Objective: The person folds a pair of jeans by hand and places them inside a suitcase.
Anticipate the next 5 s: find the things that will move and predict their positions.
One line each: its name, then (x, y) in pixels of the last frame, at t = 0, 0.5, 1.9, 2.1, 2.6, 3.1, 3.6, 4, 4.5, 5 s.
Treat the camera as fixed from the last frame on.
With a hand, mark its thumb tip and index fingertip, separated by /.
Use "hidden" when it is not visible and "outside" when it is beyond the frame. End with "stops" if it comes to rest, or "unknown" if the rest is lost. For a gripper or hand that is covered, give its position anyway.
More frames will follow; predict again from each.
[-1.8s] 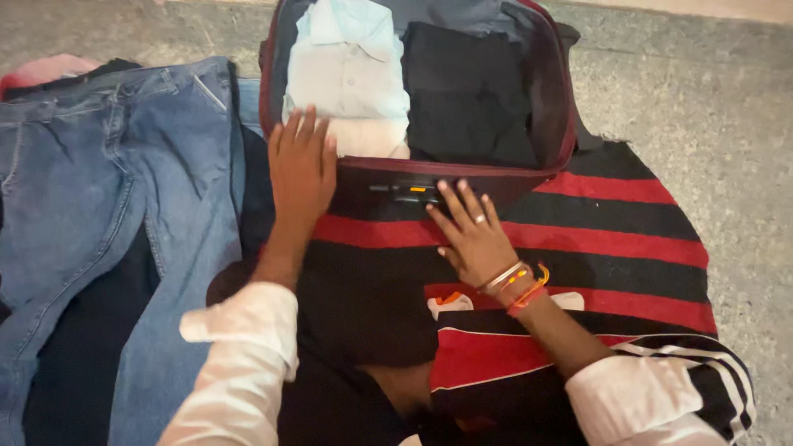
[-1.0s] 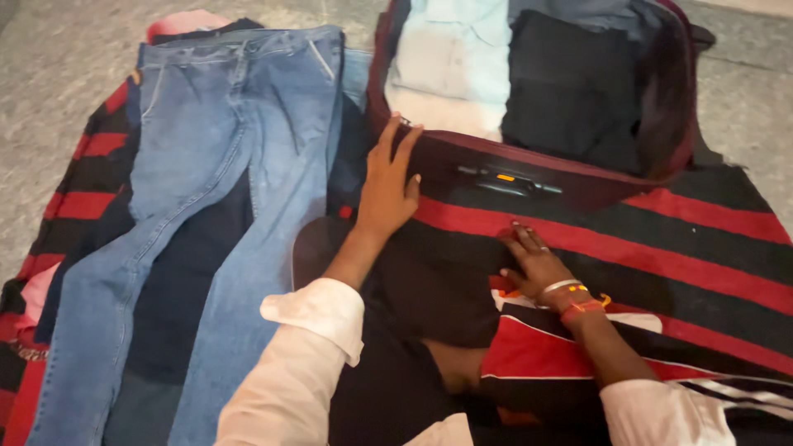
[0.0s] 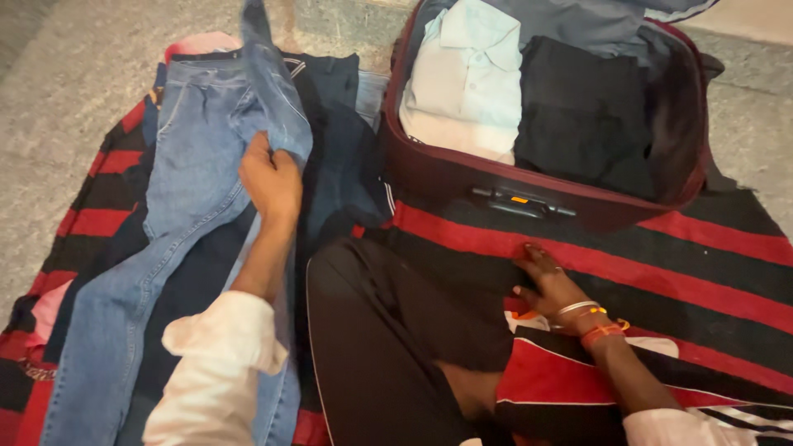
blue denim jeans: (229, 186) (359, 324) (440, 392) (508, 358) (537, 320) (539, 314) (545, 304) (538, 301) (513, 308) (531, 303)
left hand: (275, 153)/(276, 139) (507, 400)/(531, 394) (206, 358)/(204, 345) (203, 304)/(209, 297) (400, 158)/(397, 137) (282, 228)/(237, 198) (250, 195)/(228, 191) (249, 195)/(225, 187) (246, 190)/(222, 171) (508, 286)/(514, 241)
right hand: (515, 290)/(514, 258) (547, 247)/(498, 253) (595, 316)/(590, 309) (699, 300)/(727, 317) (755, 308)/(783, 313) (713, 315)/(720, 310) (755, 288)/(777, 271) (755, 281)/(779, 263) (733, 325)/(754, 292) (589, 273)/(600, 232)

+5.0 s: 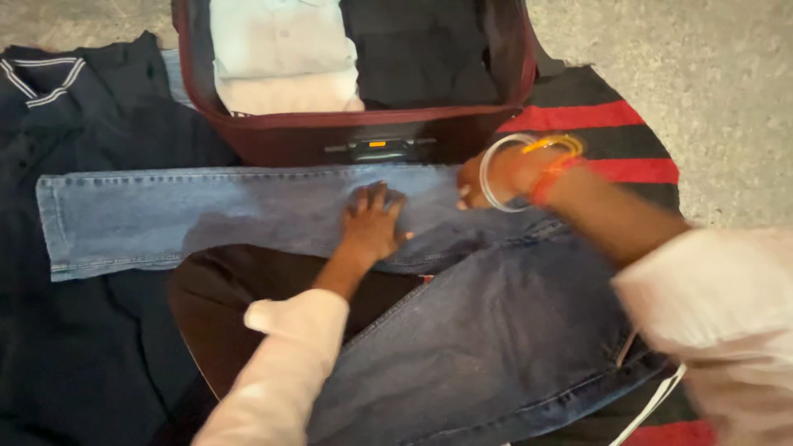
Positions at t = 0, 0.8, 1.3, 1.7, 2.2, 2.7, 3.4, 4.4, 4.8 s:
left hand: (412, 243)/(405, 196) (418, 254)/(401, 193) (402, 263)/(374, 193) (360, 250)/(324, 177) (368, 261)/(347, 188) (367, 269)/(349, 189) (365, 271)/(345, 186) (224, 240)/(213, 179) (216, 239)/(195, 191)
right hand: (478, 206)/(479, 160) (497, 152)/(518, 140) (409, 233)/(419, 183) (455, 208)/(495, 163) (508, 173)/(543, 149) (535, 140)/(541, 138) (429, 267)/(462, 199) (389, 237)/(397, 176) (296, 240)/(281, 199)

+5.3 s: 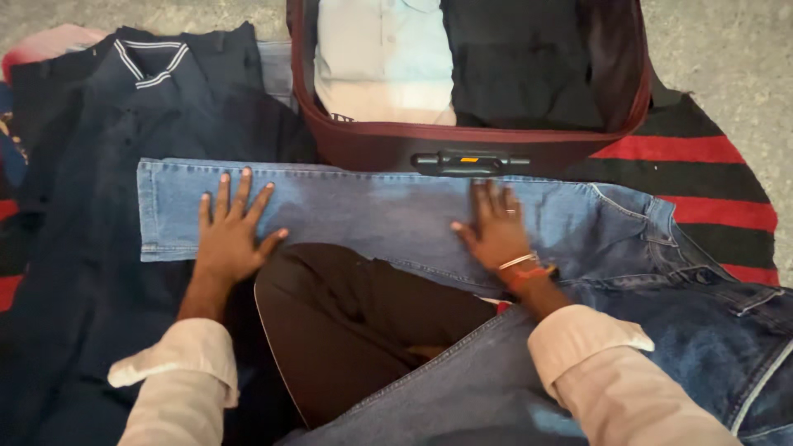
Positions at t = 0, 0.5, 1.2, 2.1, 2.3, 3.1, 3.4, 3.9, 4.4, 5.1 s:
blue denim jeans: (489, 282) (484, 263) (484, 274) (484, 278) (490, 270) (509, 277) (494, 277) stops
left hand: (287, 233)/(268, 184) (318, 223)/(315, 178) (221, 200)/(187, 163) (280, 231)/(264, 188) (238, 229)/(211, 185) (578, 266)/(574, 223) (522, 264)/(517, 211) (514, 259)/(507, 208) (308, 230)/(305, 181) (217, 231)/(178, 190)
right hand: (452, 225)/(473, 182) (339, 221)/(344, 172) (464, 215)/(493, 174) (488, 250)/(494, 201) (586, 230)/(600, 190) (632, 264)/(616, 231) (631, 261)/(619, 230) (514, 232)/(516, 179) (500, 240)/(515, 189) (519, 238)/(527, 196)

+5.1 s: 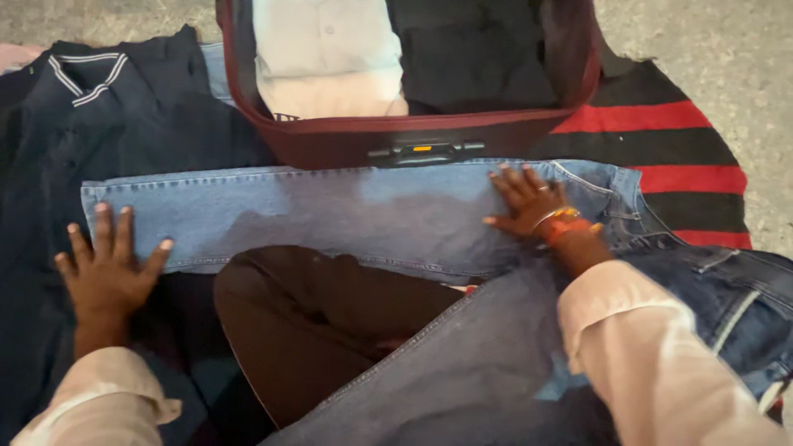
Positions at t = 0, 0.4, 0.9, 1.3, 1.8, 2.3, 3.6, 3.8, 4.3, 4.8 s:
blue denim jeans: (461, 269) (467, 259) (473, 263) (474, 263) (472, 231) (429, 216) (392, 214) (389, 214) (397, 214) (396, 215)
left hand: (174, 247)/(129, 209) (305, 282)/(300, 266) outside/(558, 416) (451, 435)/(451, 411) (204, 308)/(216, 280) (212, 228)/(192, 226) (108, 216)/(75, 210) (104, 177)/(55, 154) (280, 241)/(251, 177) (245, 254)/(163, 240)
right hand: (492, 223)/(497, 178) (633, 240)/(619, 194) outside/(750, 286) outside/(783, 237) (771, 130)/(758, 149) (648, 169)/(674, 169) (436, 259)/(421, 233) (440, 266)/(431, 248) (427, 209)/(431, 168) (414, 276)/(396, 247)

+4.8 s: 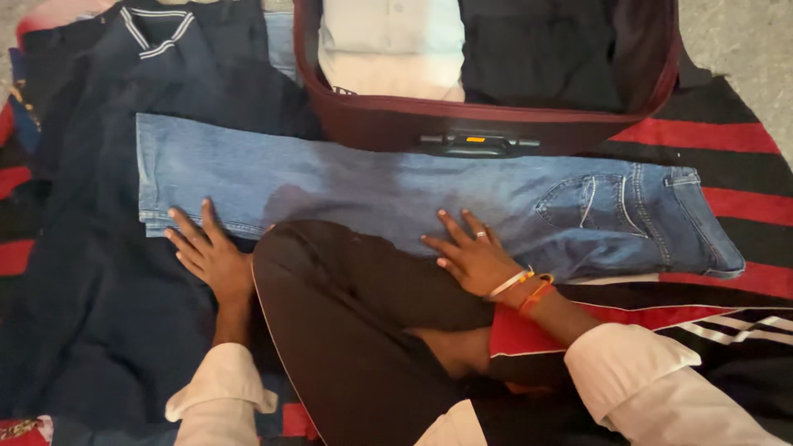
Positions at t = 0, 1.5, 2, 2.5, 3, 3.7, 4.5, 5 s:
left hand: (276, 225)/(201, 201) (450, 249)/(450, 242) (299, 159)/(294, 151) (253, 168)/(241, 153) (158, 141)/(141, 124) (292, 202)/(282, 160) (589, 280)/(594, 233) (581, 276)/(603, 237)
right hand: (439, 268)/(424, 236) (559, 271)/(556, 262) (453, 218)/(449, 176) (441, 210)/(441, 171) (438, 210)/(442, 168) (530, 232)/(540, 181) (660, 195)/(687, 210) (703, 155)/(719, 153)

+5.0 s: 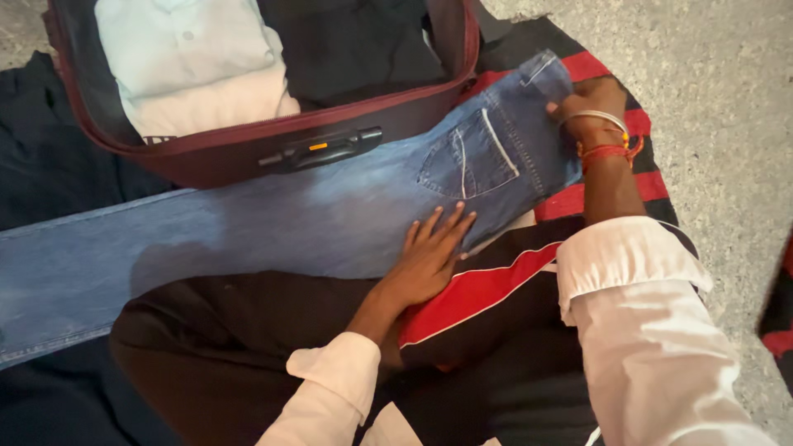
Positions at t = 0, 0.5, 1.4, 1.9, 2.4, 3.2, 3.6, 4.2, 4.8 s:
blue denim jeans: (316, 221) (314, 222) (315, 228) (308, 228) (317, 234) (325, 231) (319, 233) (330, 220) (341, 222)
left hand: (461, 258)/(470, 215) (429, 228)/(404, 182) (347, 269)/(317, 184) (165, 266)/(126, 205) (146, 272)/(112, 233) (185, 254)/(174, 214) (182, 257)/(169, 218) (188, 251)/(168, 207) (527, 234)/(518, 190)
right hand: (549, 109)/(566, 102) (422, 199)/(420, 154) (424, 167)/(434, 134) (372, 225)/(374, 177) (223, 268)/(199, 229) (224, 260)/(198, 220) (290, 233)/(280, 191) (590, 155)/(602, 124) (577, 179)/(591, 170)

